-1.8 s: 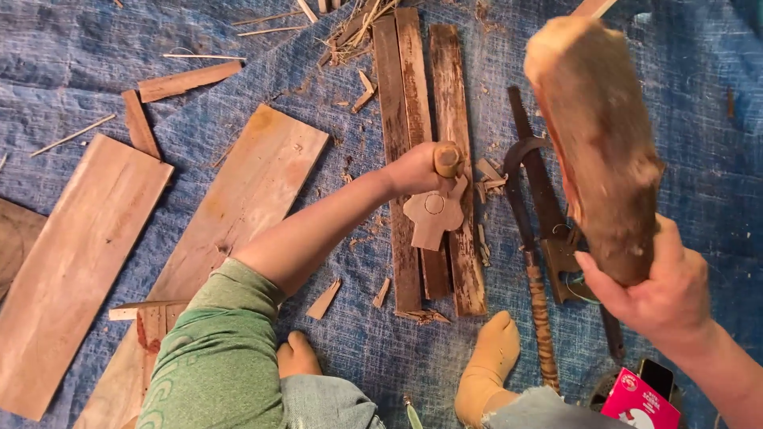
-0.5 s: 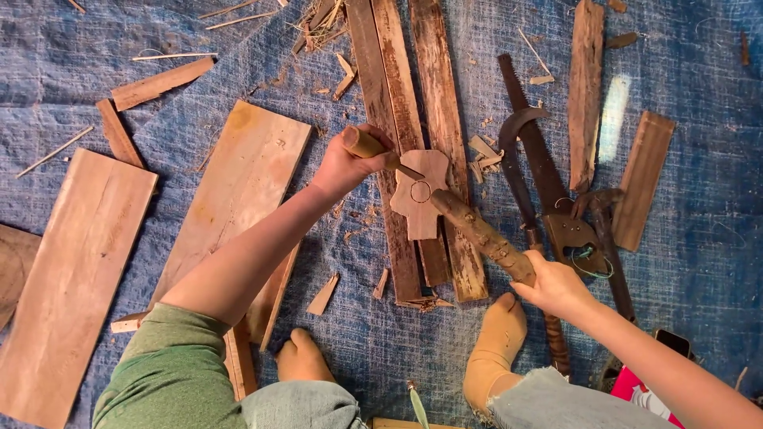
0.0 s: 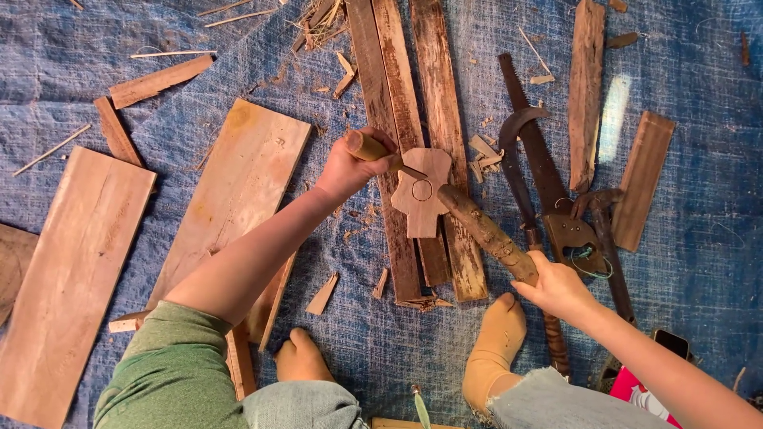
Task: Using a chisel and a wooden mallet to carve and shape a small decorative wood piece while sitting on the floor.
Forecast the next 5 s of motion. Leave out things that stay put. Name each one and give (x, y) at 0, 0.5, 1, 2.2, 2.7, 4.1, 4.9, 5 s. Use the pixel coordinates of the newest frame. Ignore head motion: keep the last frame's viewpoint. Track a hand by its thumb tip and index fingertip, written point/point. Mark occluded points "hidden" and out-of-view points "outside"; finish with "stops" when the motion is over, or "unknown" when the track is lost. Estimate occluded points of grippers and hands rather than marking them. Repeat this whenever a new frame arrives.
wooden-handled chisel: (383, 156) (400, 166) (422, 155) (421, 149) (352, 153) (397, 171) hidden hidden
rough branch mallet: (495, 242) (497, 238) (695, 152) (514, 164) (525, 235) (524, 248) (481, 221) (478, 206)
left hand: (400, 161)/(394, 149) (419, 174)/(417, 162) (434, 171)/(441, 163) (432, 168)/(433, 160) (346, 133)/(337, 139) (416, 174)/(409, 165) stops
right hand: (514, 287)/(526, 258) (516, 284)/(528, 257) (594, 241)/(619, 209) (544, 235)/(562, 189) (515, 272)/(540, 250) (522, 283)/(538, 264) (530, 257)/(547, 203) (532, 249)/(534, 210)

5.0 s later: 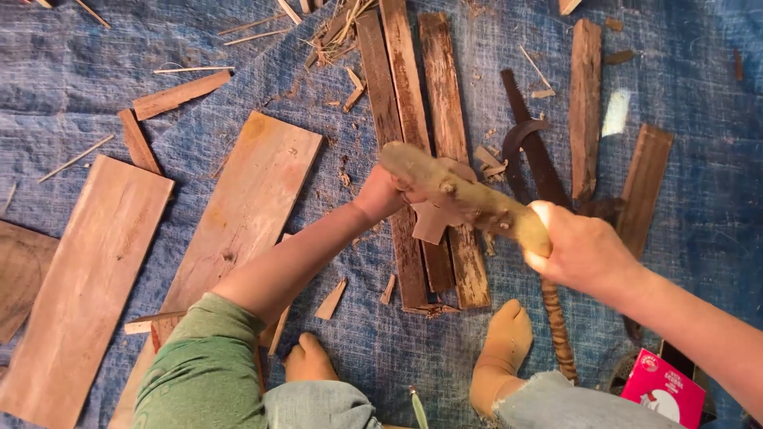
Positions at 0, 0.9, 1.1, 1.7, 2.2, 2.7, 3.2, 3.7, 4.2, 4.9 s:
wooden-handled chisel: hidden hidden (398, 171) (386, 175) (465, 254) (498, 245) (485, 240) (473, 254) (534, 220) (495, 185)
rough branch mallet: (479, 205) (482, 201) (544, 182) (512, 275) (503, 267) stops
small guitar-shaped wood piece: (435, 209) (435, 209) (435, 209) (435, 209) (435, 209) (445, 185) (438, 188) (421, 181) (402, 203) (391, 196)
left hand: (418, 174)/(413, 176) (430, 189)/(428, 169) (408, 178)/(406, 176) (385, 172)/(377, 159) (476, 273)/(470, 261) (407, 204)/(401, 166) (422, 193)/(407, 183) (409, 183)/(388, 169) (396, 197)/(378, 188) (392, 201)/(359, 186)
right hand: (533, 248)/(534, 208) (539, 251)/(546, 208) (550, 257)/(567, 217) (504, 304)/(526, 289) (452, 282)/(454, 256) (488, 256)/(490, 230) (492, 263)/(489, 228) (482, 277)/(484, 254) (557, 264)/(551, 228) (506, 206)/(514, 190)

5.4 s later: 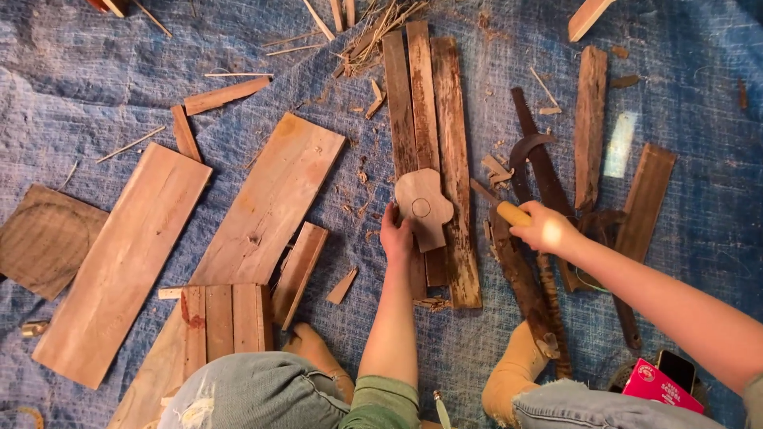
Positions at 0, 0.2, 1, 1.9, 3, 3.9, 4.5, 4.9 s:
wooden-handled chisel: (502, 209) (498, 210) (494, 190) (484, 190) (485, 189) (492, 189) (488, 192) (485, 191)
small guitar-shaped wood piece: (422, 209) (424, 205) (436, 206) (442, 212) stops
left hand: (408, 220)/(391, 204) (400, 223)/(394, 208) (436, 227)/(425, 223) (455, 243)/(436, 215) stops
right hand: (515, 233)/(523, 214) (517, 232)/(524, 214) (522, 193)/(526, 177) (509, 194)/(511, 172) (514, 195)/(512, 171) (526, 190)/(527, 171) (520, 196)/(519, 175) (516, 197)/(515, 173)

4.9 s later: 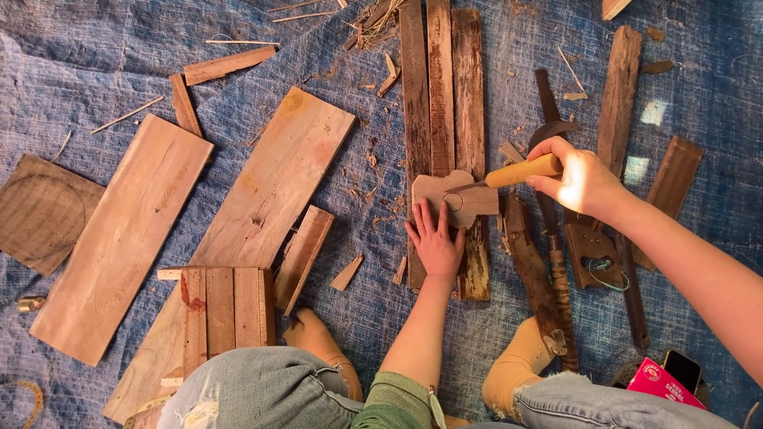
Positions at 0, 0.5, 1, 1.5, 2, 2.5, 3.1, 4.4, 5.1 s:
rough branch mallet: (531, 272) (531, 272) (531, 272) (531, 272) (540, 262) (677, 230) (552, 217) (563, 209) (666, 217)
left hand: (463, 231)/(444, 202) (463, 231)/(443, 201) (507, 195)/(476, 150) (523, 191)/(526, 165) (523, 186)/(521, 167) (523, 184)/(520, 169) (516, 186)/(512, 172) (518, 180)/(510, 164) (507, 183)/(505, 165)
right hand: (533, 185)/(532, 160) (527, 187)/(526, 160) (513, 189)/(516, 160) (565, 218)/(585, 178) (533, 300)/(554, 275) (596, 280)/(629, 260) (568, 275)/(589, 238) (570, 262)/(600, 239) (593, 271)/(620, 260)

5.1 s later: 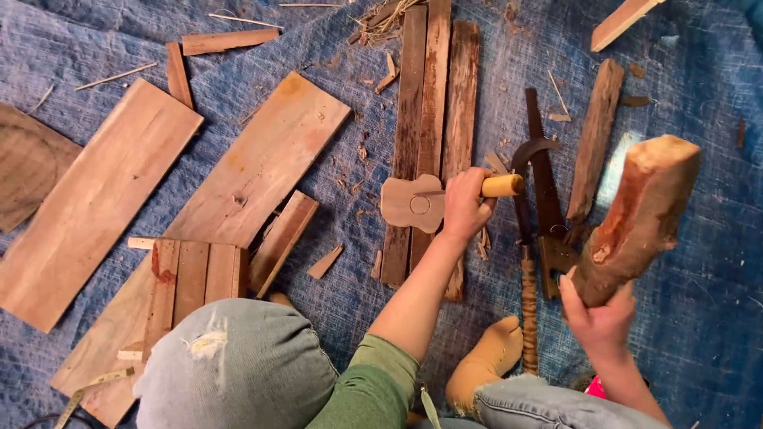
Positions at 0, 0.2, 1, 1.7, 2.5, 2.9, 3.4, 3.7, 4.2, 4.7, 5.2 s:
wooden-handled chisel: (477, 188) (472, 186) (486, 228) (435, 171) (413, 162) (407, 162) (401, 163) (392, 165) (392, 165) (402, 166) (417, 177)
rough branch mallet: (629, 232) (547, 224) (539, 242) (486, 267) (485, 269) (484, 265) (480, 275) (481, 276) (482, 276) (483, 274) (497, 264)
small guitar-shaped wood piece: (418, 204) (411, 202) (436, 197) (430, 195) (430, 195) (430, 195) (430, 196) (430, 196) (430, 196) (433, 196) (446, 192)
left hand: (489, 195)/(489, 177) (489, 193)/(488, 174) (507, 245)/(499, 232) (456, 164)/(450, 175) (427, 146)/(420, 153) (422, 147)/(415, 154) (412, 145)/(407, 154) (397, 147)/(395, 154) (400, 147)/(399, 156) (415, 151)/(408, 156) (441, 171)/(433, 174)
right hand: (561, 281)/(585, 272) (535, 286)/(553, 263) (517, 280)/(526, 282) (491, 306)/(501, 286) (490, 312)/(501, 289) (492, 312)/(502, 288) (496, 322)/(503, 296) (495, 323)/(504, 297) (495, 323)/(504, 297) (495, 320)/(505, 296) (504, 307)/(517, 285)

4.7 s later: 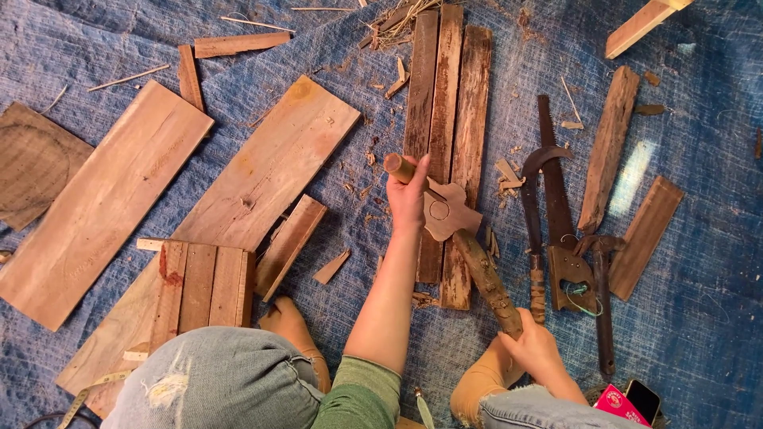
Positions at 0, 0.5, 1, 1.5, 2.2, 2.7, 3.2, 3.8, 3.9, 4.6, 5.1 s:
wooden-handled chisel: (410, 178) (426, 190) (421, 187) (439, 181) (446, 183) (451, 185) (446, 174) (456, 173) (462, 173) (435, 177) (431, 182)
rough branch mallet: (492, 290) (508, 279) (530, 263) (579, 162) (494, 213) (501, 198) (553, 167) (523, 260) (516, 258) (513, 260) (525, 262)
small guitar-shaped wood piece: (442, 210) (457, 206) (454, 206) (454, 206) (454, 206) (454, 206) (454, 206) (460, 213) (462, 214) (465, 210) (463, 207)
left hand: (425, 162)/(417, 168) (451, 184)/(443, 186) (448, 178)/(440, 183) (462, 176)/(456, 183) (472, 188)/(467, 182) (470, 184)/(470, 178) (469, 174)/(459, 176) (479, 177)/(470, 175) (486, 178)/(474, 176) (445, 151)/(441, 164) (450, 161)/(441, 175)
right hand: (505, 338)/(515, 312) (514, 324)/(529, 300) (543, 313)/(551, 286) (575, 262)/(605, 214) (538, 265)/(549, 222) (545, 249)/(562, 209) (557, 241)/(586, 206) (551, 299)/(559, 270) (541, 298)/(552, 272) (530, 304)/(545, 283) (543, 306)/(556, 289)

